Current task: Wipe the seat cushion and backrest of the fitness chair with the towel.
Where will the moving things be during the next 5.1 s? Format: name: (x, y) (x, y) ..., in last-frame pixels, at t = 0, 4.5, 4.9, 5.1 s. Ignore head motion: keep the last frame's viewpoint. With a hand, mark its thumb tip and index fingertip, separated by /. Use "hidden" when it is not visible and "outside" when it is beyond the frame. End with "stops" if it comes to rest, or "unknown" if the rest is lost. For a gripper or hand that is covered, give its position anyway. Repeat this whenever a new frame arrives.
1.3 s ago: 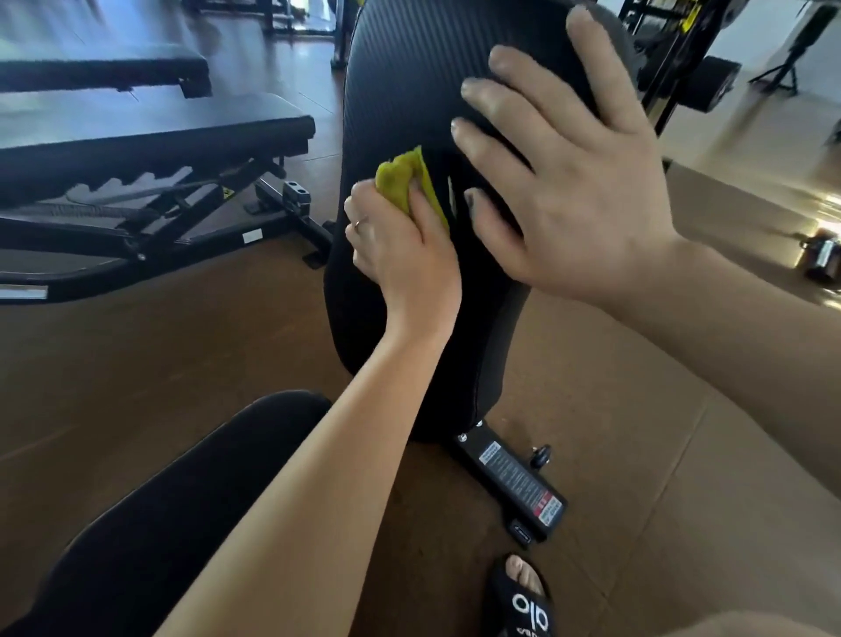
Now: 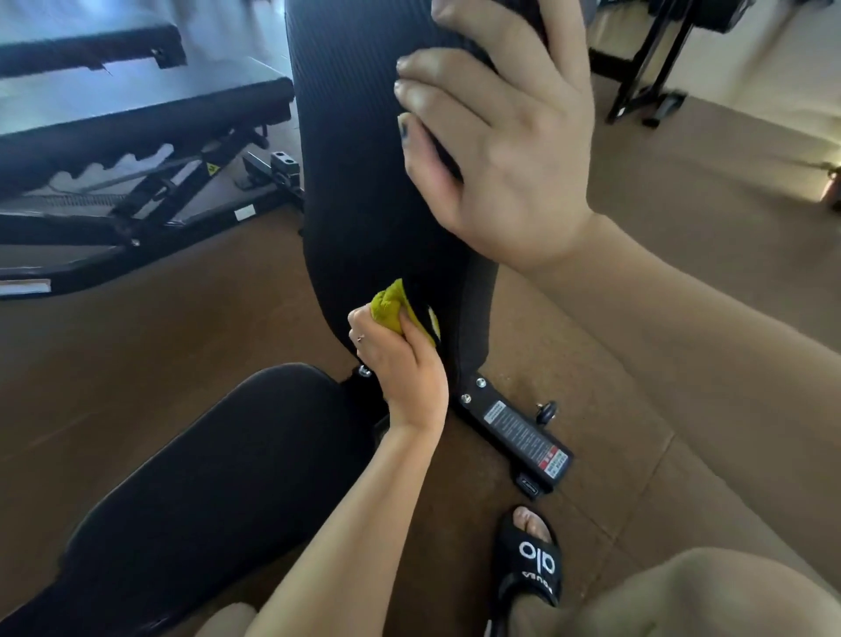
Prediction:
yellow and black towel: (401, 309) (404, 374) (408, 317) (410, 277)
left hand: (396, 310)/(395, 310) (394, 368)/(408, 369) unknown
right hand: (423, 88)/(420, 77) (432, 224)/(416, 186) unknown

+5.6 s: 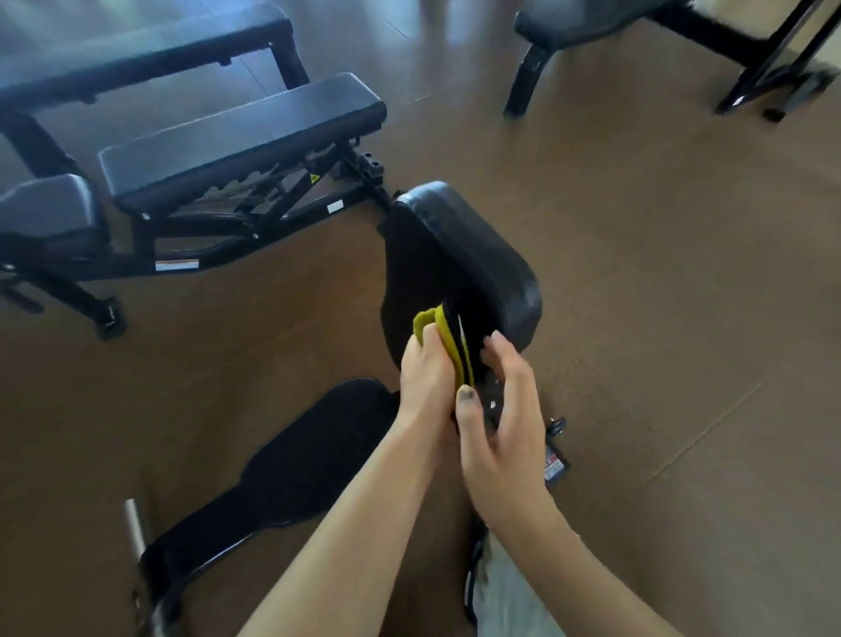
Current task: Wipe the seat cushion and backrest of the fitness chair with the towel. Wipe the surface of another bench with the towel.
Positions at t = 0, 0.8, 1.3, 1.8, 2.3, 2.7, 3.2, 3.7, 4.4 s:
yellow and black towel: (447, 335) outside outside outside outside outside outside outside (354, 102)
left hand: (431, 320)/(457, 333) outside/(785, 233) outside outside outside outside outside outside (327, 115)/(313, 122)
right hand: (462, 381)/(488, 330) outside/(822, 212) outside outside outside outside outside outside (342, 99)/(326, 98)

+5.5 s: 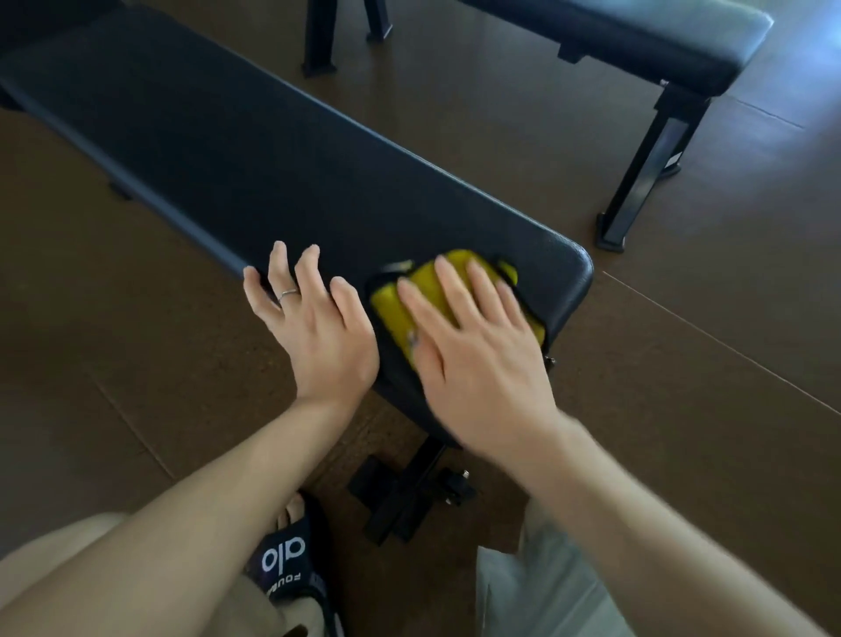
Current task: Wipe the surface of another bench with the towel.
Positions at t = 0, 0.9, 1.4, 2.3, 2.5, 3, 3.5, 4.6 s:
yellow and black towel: (453, 309) (540, 250) (554, 249) (502, 338) (542, 256) (483, 249) (419, 257) (420, 197)
left hand: (316, 283)/(314, 263) (360, 279)/(372, 292) (360, 293)/(366, 311) (362, 289)/(368, 312) (360, 293)/(366, 313) (354, 295)/(362, 312) (251, 156)/(263, 176) (283, 177)/(282, 206)
right hand: (419, 327)/(411, 277) (515, 251)/(525, 213) (555, 246)/(570, 214) (477, 349)/(483, 302) (516, 255)/(527, 216) (446, 249)/(455, 206) (372, 257)/(389, 211) (380, 183)/(408, 154)

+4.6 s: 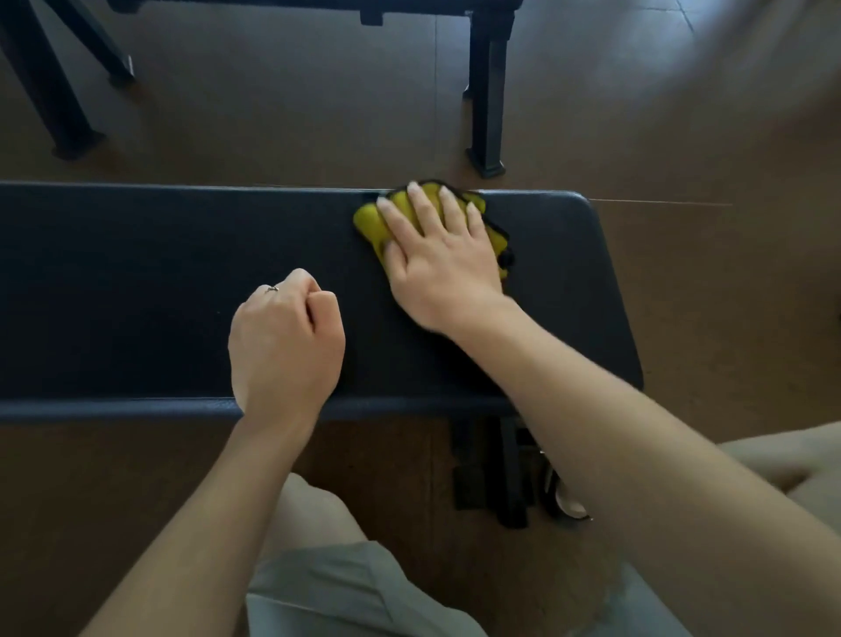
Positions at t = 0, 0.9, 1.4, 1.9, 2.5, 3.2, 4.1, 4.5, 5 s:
yellow and black towel: (431, 230) (409, 229) (437, 316) (380, 313) (348, 347) (252, 322) (296, 332) (291, 206) (242, 201)
left hand: (305, 294)/(318, 323) (309, 295)/(323, 324) (296, 294)/(310, 320) (196, 293)/(213, 321) (190, 284)/(201, 284) (108, 288)/(145, 270) (126, 292)/(158, 280) (122, 290)/(142, 275) (123, 290)/(140, 275)
right hand: (390, 239)/(386, 195) (360, 248)/(358, 199) (396, 351)/(384, 296) (343, 356)/(324, 304) (317, 404)/(288, 348) (231, 387)/(188, 348) (277, 386)/(241, 346) (264, 229)/(249, 195) (202, 223)/(184, 187)

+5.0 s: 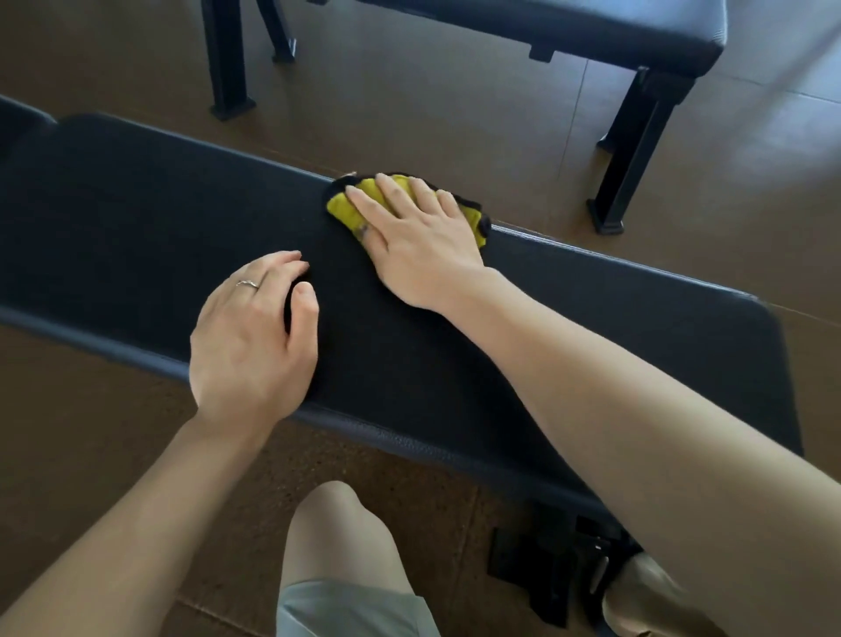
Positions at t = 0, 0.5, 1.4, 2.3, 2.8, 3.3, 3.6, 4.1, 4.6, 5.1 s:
yellow and black towel: (405, 213) (437, 257) (446, 384) (350, 357) (215, 271) (220, 243) (213, 285) (306, 182) (309, 184) (234, 174)
left hand: (291, 278)/(299, 262) (296, 281)/(301, 266) (289, 284)/(307, 263) (139, 245)/(161, 240) (73, 220)/(100, 230) (92, 219)/(111, 228) (82, 218)/(99, 228) (75, 225)/(98, 230) (72, 221)/(95, 223) (86, 222)/(96, 219)
right hand: (364, 226)/(355, 186) (391, 282)/(386, 230) (416, 449)/(374, 392) (317, 424)/(274, 366) (168, 309)/(157, 254) (169, 273)/(161, 221) (163, 338)/(148, 281) (268, 199)/(258, 162) (268, 195)/(258, 156) (186, 196)/(170, 157)

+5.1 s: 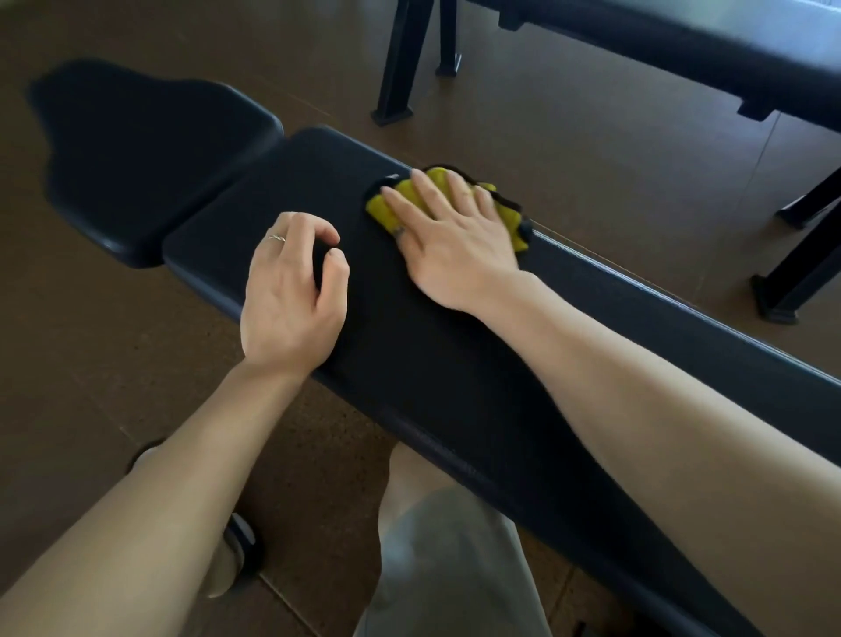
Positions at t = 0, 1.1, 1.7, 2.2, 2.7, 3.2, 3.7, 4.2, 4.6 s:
yellow and black towel: (447, 213) (425, 231) (329, 257) (305, 224) (396, 373) (290, 287) (253, 266) (254, 288) (255, 185)
left hand: (328, 247)/(330, 242) (213, 225)/(224, 223) (186, 225)/(203, 227) (193, 222)/(212, 225) (195, 245)/(172, 225) (182, 250)/(163, 226) (133, 259)/(170, 229) (123, 238)/(181, 219) (146, 208)/(198, 220)
right hand: (401, 228)/(392, 186) (384, 256)/(366, 209) (296, 301)/(269, 258) (252, 240)/(254, 196) (380, 413)/(349, 353) (262, 323)/(230, 269) (229, 302)/(197, 252) (240, 328)/(214, 272) (204, 183)/(212, 167)

